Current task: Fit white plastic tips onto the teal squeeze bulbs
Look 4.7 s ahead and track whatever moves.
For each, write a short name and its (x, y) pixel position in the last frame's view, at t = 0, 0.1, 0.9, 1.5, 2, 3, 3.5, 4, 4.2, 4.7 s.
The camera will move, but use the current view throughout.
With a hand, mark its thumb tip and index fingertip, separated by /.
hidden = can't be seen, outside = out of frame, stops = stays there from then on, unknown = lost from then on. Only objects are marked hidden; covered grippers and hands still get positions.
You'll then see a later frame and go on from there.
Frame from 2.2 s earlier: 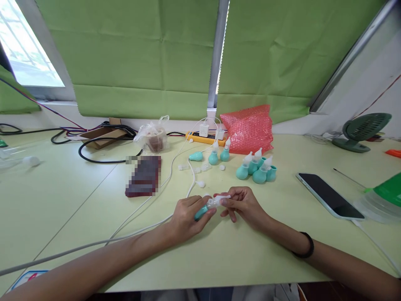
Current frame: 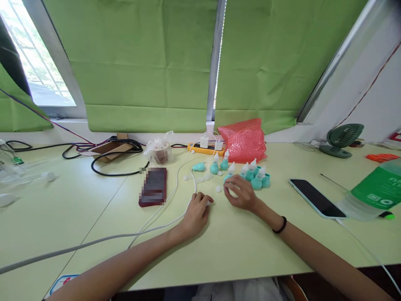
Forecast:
translucent white plastic nozzle base: (210, 203) (211, 202) (211, 196) (213, 200) (218, 202) (216, 197) (214, 196) (213, 198) (217, 201) (221, 202)
left hand: (205, 207)/(214, 203) (205, 209)/(214, 204) (211, 185)/(206, 177) (212, 196)/(216, 190) (215, 200)/(216, 195) (219, 201)/(217, 194) (211, 203)/(217, 193) (215, 200)/(217, 196) (218, 203)/(221, 200) (222, 205)/(223, 200)
right hand: (225, 188)/(222, 187) (217, 198)/(213, 196) (216, 208)/(209, 195) (218, 206)/(211, 197) (222, 205)/(216, 200) (229, 199)/(225, 198) (229, 200)/(225, 200) (229, 200)/(226, 199) (229, 200)/(224, 200) (230, 203)/(227, 204)

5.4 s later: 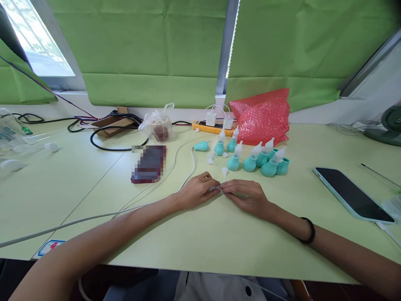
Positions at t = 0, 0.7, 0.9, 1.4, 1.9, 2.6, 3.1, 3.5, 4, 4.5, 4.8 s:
right hand: (227, 194)/(223, 194) (228, 189)/(223, 185) (225, 192)/(221, 181) (224, 193)/(221, 187) (224, 192)/(221, 187) (224, 192)/(218, 183) stops

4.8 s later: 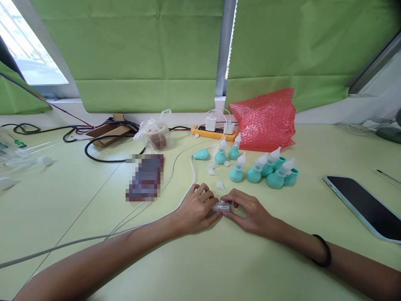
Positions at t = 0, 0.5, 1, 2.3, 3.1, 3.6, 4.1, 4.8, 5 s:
translucent white plastic nozzle base: (221, 207) (223, 208) (223, 204) (220, 197) (220, 198) (221, 199) (221, 204) (220, 210) (222, 205)
left hand: (223, 212)/(219, 206) (222, 212)/(220, 206) (222, 211)/(227, 196) (218, 203)/(219, 192) (217, 204)/(219, 196) (218, 205)/(222, 195) (220, 211)/(227, 202) (226, 217)/(220, 210) (229, 212)/(224, 206)
right hand: (225, 213)/(221, 203) (227, 213)/(220, 204) (225, 207)/(218, 197) (226, 202)/(221, 197) (226, 204)/(221, 196) (227, 203)/(221, 196) (226, 210)/(223, 202) (227, 215)/(221, 209) (228, 210)/(222, 203)

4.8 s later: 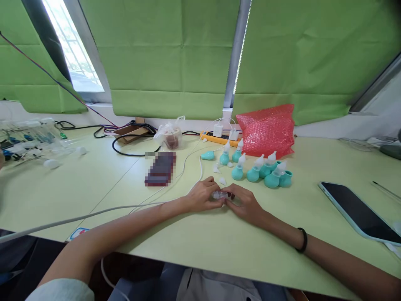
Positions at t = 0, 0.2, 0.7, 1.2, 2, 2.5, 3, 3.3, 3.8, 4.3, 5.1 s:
teal squeeze bulb: (286, 179) (286, 179) (286, 179) (286, 179) (286, 179) (286, 179) (286, 179) (286, 179) (286, 179) (287, 176) (228, 187)
translucent white plastic nozzle base: (220, 195) (222, 192) (223, 184) (223, 181) (218, 180) (218, 183) (212, 177) (215, 174) (219, 178) (217, 177) (220, 178)
left hand: (224, 200)/(220, 196) (227, 196)/(224, 193) (226, 180)/(225, 174) (222, 183)/(221, 177) (220, 183)/(219, 176) (221, 183)/(219, 176) (212, 177)/(210, 171) (214, 177)/(212, 171) (219, 180)/(218, 174) (218, 178)/(216, 173) (217, 171)/(220, 168)
right hand: (226, 199)/(221, 194) (227, 197)/(223, 190) (217, 196)/(226, 172) (228, 190)/(226, 181) (227, 185)/(228, 180) (233, 191)/(231, 183) (236, 188)/(232, 182) (238, 181)/(239, 181) (264, 177)/(262, 175) (287, 184)/(296, 176) (222, 193)/(223, 183)

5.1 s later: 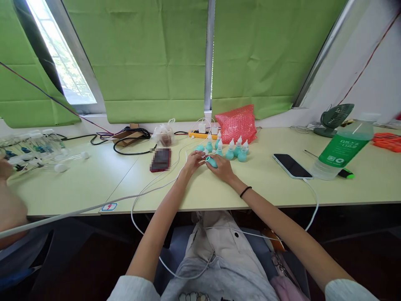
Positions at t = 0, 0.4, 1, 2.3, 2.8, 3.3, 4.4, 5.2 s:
teal squeeze bulb: (212, 162) (214, 160) (215, 160) (212, 167) (213, 165) (215, 167) (217, 160) (200, 154)
translucent white plastic nozzle base: (206, 156) (208, 155) (209, 156) (206, 165) (207, 163) (208, 164) (211, 156) (203, 153)
right hand: (208, 163)/(208, 157) (210, 160)/(211, 155) (211, 160)/(213, 156) (208, 169)/(209, 168) (206, 167)/(209, 168) (206, 167)/(212, 169) (208, 160)/(210, 159) (218, 161)/(218, 157)

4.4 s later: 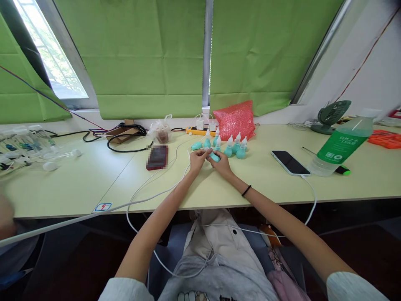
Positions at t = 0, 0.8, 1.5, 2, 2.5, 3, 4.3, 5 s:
teal squeeze bulb: (215, 157) (198, 152) (200, 157) (202, 158) (203, 159) (203, 159) (207, 164) (209, 160)
translucent white plastic nozzle base: (209, 153) (201, 150) (205, 156) (207, 158) (209, 158) (208, 158) (213, 162) (213, 158)
small white plastic tip: hidden hidden hidden (216, 154) (213, 159) (212, 158) (218, 163) (216, 157)
left hand: (208, 150)/(209, 150) (199, 151)/(197, 150) (202, 157)/(200, 154) (206, 158)/(204, 155) (208, 158)/(206, 157) (210, 157)/(207, 159) (216, 163)/(215, 159) (216, 159)/(212, 157)
right hand: (206, 157)/(208, 156) (216, 158)/(216, 154) (209, 162)/(206, 163) (215, 150)/(214, 153) (211, 155)/(211, 156) (213, 155)/(211, 157) (217, 157)/(217, 161) (217, 153)/(213, 154)

